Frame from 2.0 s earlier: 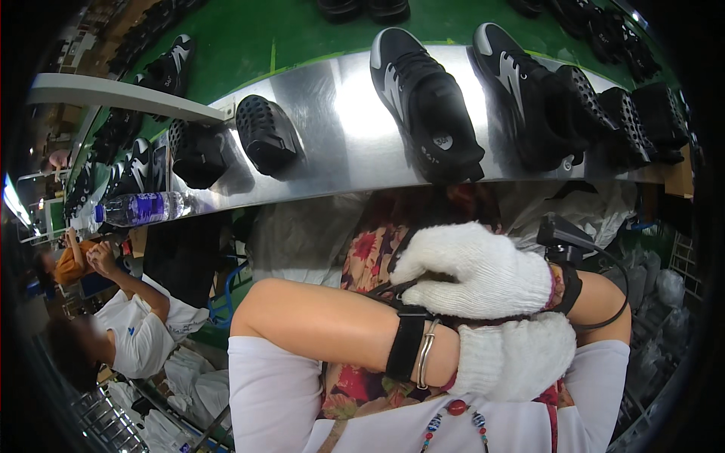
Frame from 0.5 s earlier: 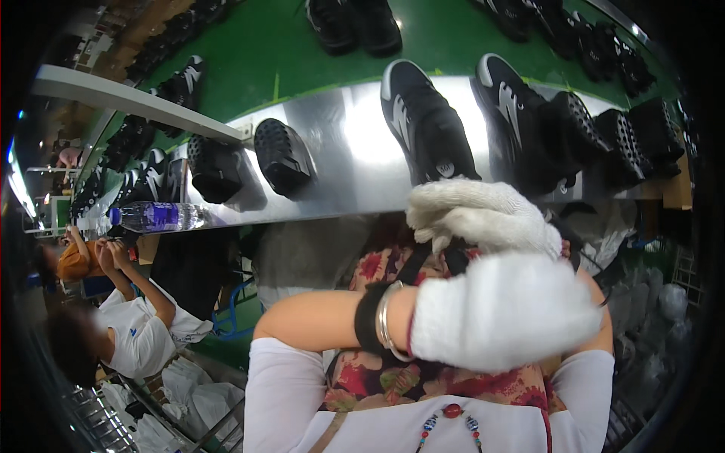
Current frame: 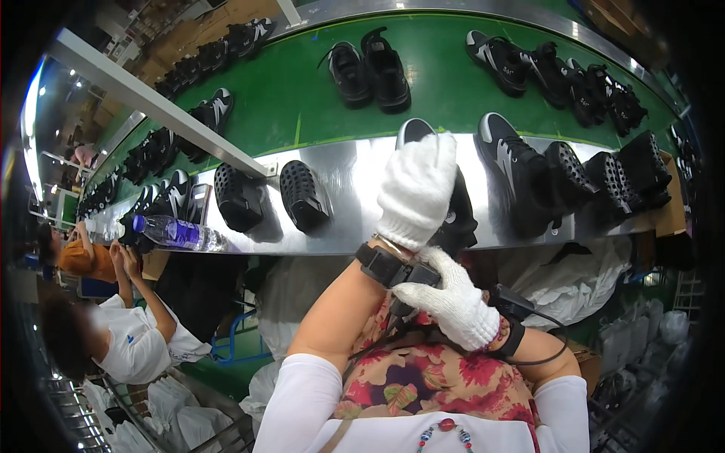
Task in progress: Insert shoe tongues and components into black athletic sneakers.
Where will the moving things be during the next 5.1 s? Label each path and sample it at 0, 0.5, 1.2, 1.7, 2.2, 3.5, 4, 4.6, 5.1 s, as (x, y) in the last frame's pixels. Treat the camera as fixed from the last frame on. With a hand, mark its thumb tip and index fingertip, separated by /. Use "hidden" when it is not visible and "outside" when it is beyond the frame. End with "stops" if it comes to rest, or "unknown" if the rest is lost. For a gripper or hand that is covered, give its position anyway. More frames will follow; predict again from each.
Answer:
black and grey sneaker: (455, 210) (455, 210) (438, 181) (426, 173) (457, 155) (425, 160) (450, 167) (447, 149) (447, 149)
black and grey sneaker: (515, 176) (515, 176) (515, 176) (519, 177) (501, 142) (511, 187) (511, 187) (519, 184) (500, 195)
black perforated shoe insert: (570, 172) (570, 172) (570, 172) (570, 172) (570, 172) (562, 172) (579, 156) (499, 234) hidden
left hand: (439, 154)/(445, 131) (434, 147)/(437, 126) (432, 205)/(406, 161) (422, 177)/(410, 154) (465, 173)/(448, 145) (447, 222)/(465, 211) (464, 231)/(464, 179) (492, 178)/(474, 141) (494, 176)/(507, 152)
right hand: (397, 294)/(398, 256) (397, 288)/(407, 256) (466, 252)/(475, 211) (545, 226)/(552, 207) (480, 226)/(481, 174) (592, 199)/(592, 181) (600, 207)/(602, 189) (503, 247)/(524, 205) (508, 226)/(521, 203)

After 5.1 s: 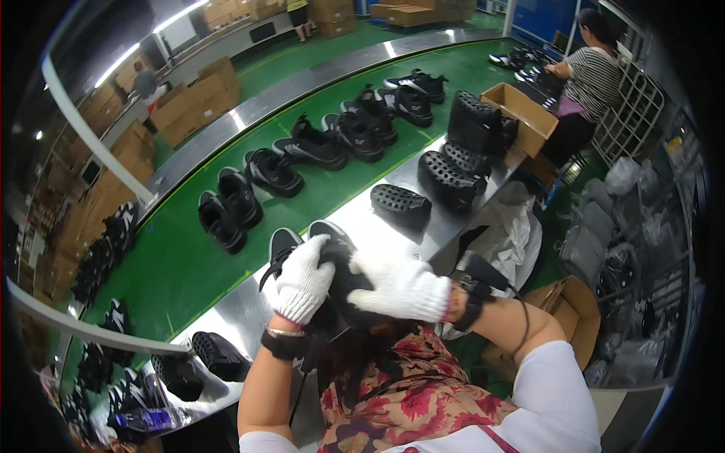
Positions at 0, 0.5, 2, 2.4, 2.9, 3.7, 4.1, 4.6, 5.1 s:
black and grey sneaker: (283, 251) (283, 251) (283, 251) (283, 251) (283, 251) (283, 251) (283, 251) (288, 275) (309, 286)
black and grey sneaker: (342, 272) (344, 267) (341, 278) (337, 280) (326, 262) (324, 257) stops
black perforated shoe insert: (220, 356) (220, 356) (220, 356) (220, 356) (220, 356) (214, 349) (214, 358) (357, 281) (342, 304)
left hand: (327, 262)/(327, 236) (334, 267)/(335, 248) (318, 295)/(322, 279) (313, 296)/(315, 283) (320, 298)/(312, 283) (242, 368)/(208, 354) (204, 358)/(199, 341) (300, 303)/(285, 280) (301, 287)/(292, 276)
right hand: (355, 295)/(357, 268) (346, 278)/(352, 250) (353, 253)/(347, 253) (358, 285)/(354, 283) (355, 268)/(346, 246) (234, 359)/(221, 349) (256, 381)/(235, 346) (377, 299)/(368, 264) (358, 307)/(353, 279)

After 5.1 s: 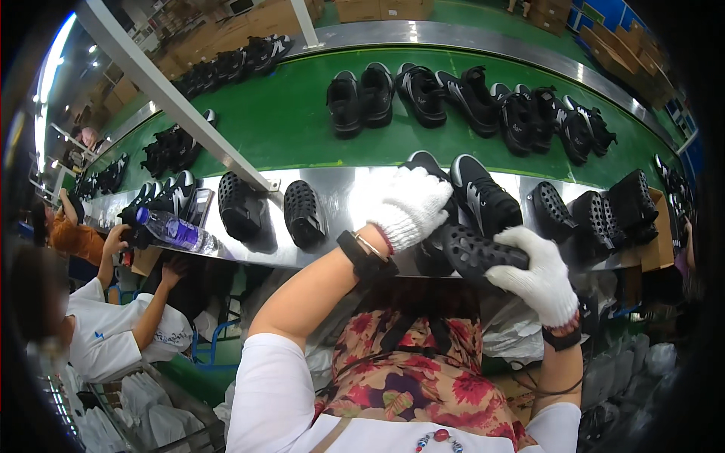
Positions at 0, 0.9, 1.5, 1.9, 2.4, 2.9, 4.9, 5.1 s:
black and grey sneaker: (433, 215) (423, 216) (419, 188) (415, 180) (426, 190) (416, 203) (432, 205) (431, 205)
black perforated shoe insert: (480, 256) (441, 226) hidden hidden hidden hidden hidden hidden
left hand: (439, 212)/(438, 196) (428, 223)/(432, 206) (436, 233)/(438, 206) (432, 232)/(436, 207) (421, 204)/(417, 190) (410, 209)/(420, 188) (423, 219)/(416, 198) (421, 218)/(414, 198)
right hand: (494, 270)/(501, 242) (437, 222)/(446, 201) (381, 229)/(384, 221) (374, 239)/(374, 221) (406, 231)/(403, 224) (429, 217)/(434, 208) (356, 302)/(361, 276) (365, 304)/(369, 287)

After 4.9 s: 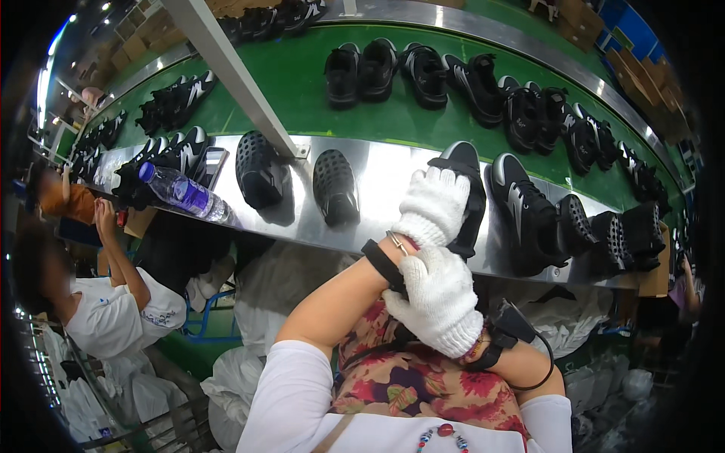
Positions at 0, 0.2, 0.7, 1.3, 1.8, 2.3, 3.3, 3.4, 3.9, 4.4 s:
black and grey sneaker: (467, 198) (466, 198) (459, 197) (463, 199) (463, 197) (459, 199) (451, 206) (455, 207) (464, 189) (448, 175)
black and grey sneaker: (524, 215) (524, 215) (524, 215) (524, 215) (524, 215) (524, 215) (524, 215) (524, 215) (528, 215) (488, 196)
left hand: (459, 210)/(456, 189) (458, 210)/(454, 189) (450, 212)/(449, 181) (457, 203)/(450, 171) (457, 202)/(452, 175) (458, 208)/(455, 175) (416, 214)/(426, 192) (419, 223)/(432, 199) (479, 276)/(486, 241) (478, 256)/(468, 235)
right hand: (393, 292)/(406, 266) (399, 295)/(410, 277) (426, 280)/(433, 263) (391, 286)/(410, 268) (395, 287)/(412, 267) (491, 221)/(498, 200) (477, 201)/(470, 189) (478, 201)/(471, 188) (545, 271)/(553, 255) (509, 145)/(499, 123)

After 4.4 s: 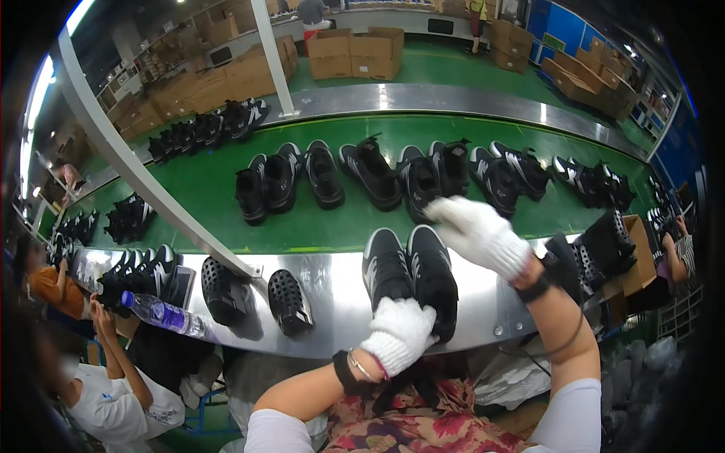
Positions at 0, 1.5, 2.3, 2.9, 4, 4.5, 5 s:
black and grey sneaker: (389, 274) (317, 169) (310, 189) stops
black and grey sneaker: (433, 281) (352, 175) (339, 181) stops
black and grey sneaker: (324, 174) (444, 181) (400, 282) (424, 274) (389, 259) stops
black and grey sneaker: (372, 173) (470, 177) (452, 295) (452, 295) (449, 291) (449, 303) (448, 301)
black perforated shoe insert: hidden hidden (534, 273) (550, 266) (453, 292) hidden hidden
left hand: (432, 339)/(419, 322) (346, 204)/(337, 188) (381, 296)/(382, 269) (450, 346)/(445, 300) (449, 272)/(453, 258) (466, 279)/(461, 267) (459, 279)/(453, 262)
right hand: (440, 234)/(427, 215) (472, 197)/(462, 192) (548, 289)/(542, 274) (560, 307)/(558, 292) (448, 306)/(465, 283) (451, 328)/(469, 309) (443, 323)/(467, 294)

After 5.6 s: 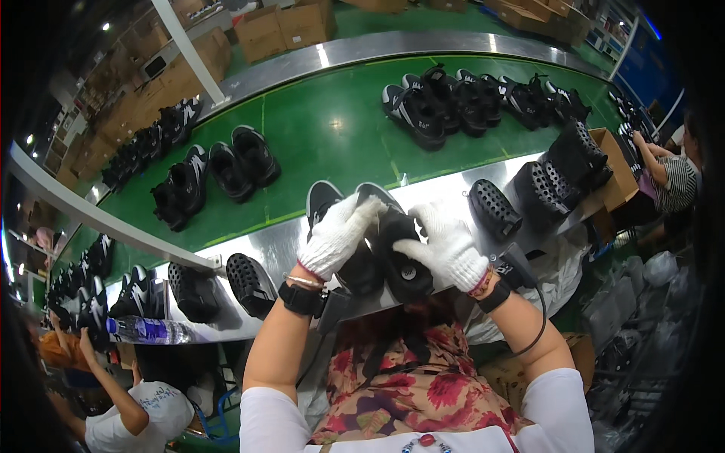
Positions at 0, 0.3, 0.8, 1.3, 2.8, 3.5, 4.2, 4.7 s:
black and grey sneaker: (326, 213) (326, 213) (326, 213) (326, 213) (326, 213) (326, 213) (331, 238) (334, 258)
black and grey sneaker: (395, 243) (398, 245) (397, 240) (403, 243) (366, 234) stops
black perforated shoe insert: (250, 284) (250, 284) (250, 284) (250, 284) (245, 283) (222, 306) (413, 272) (353, 264)
left hand: (382, 203)/(386, 213) (373, 197)/(375, 218) (375, 202)/(373, 212) (388, 257)/(394, 247) (273, 300)/(228, 278) (217, 296)/(221, 283) (337, 243)/(330, 215) (349, 246)/(344, 236)
right hand: (402, 241)/(410, 214) (409, 245)/(399, 231) (408, 261)/(399, 252) (426, 212)/(416, 210) (292, 298)/(275, 278) (273, 337)/(252, 300) (429, 284)/(431, 253) (350, 269)/(361, 241)

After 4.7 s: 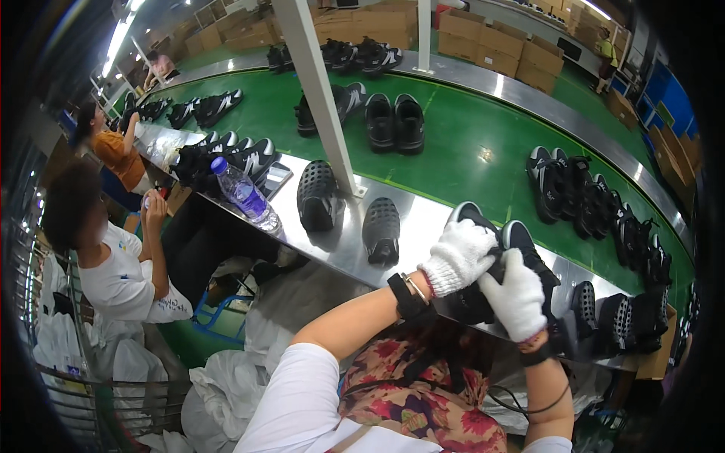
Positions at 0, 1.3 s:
left hand: (490, 260)/(490, 249) (437, 276)/(445, 257)
right hand: (482, 278)/(502, 262) (483, 253)/(479, 245)

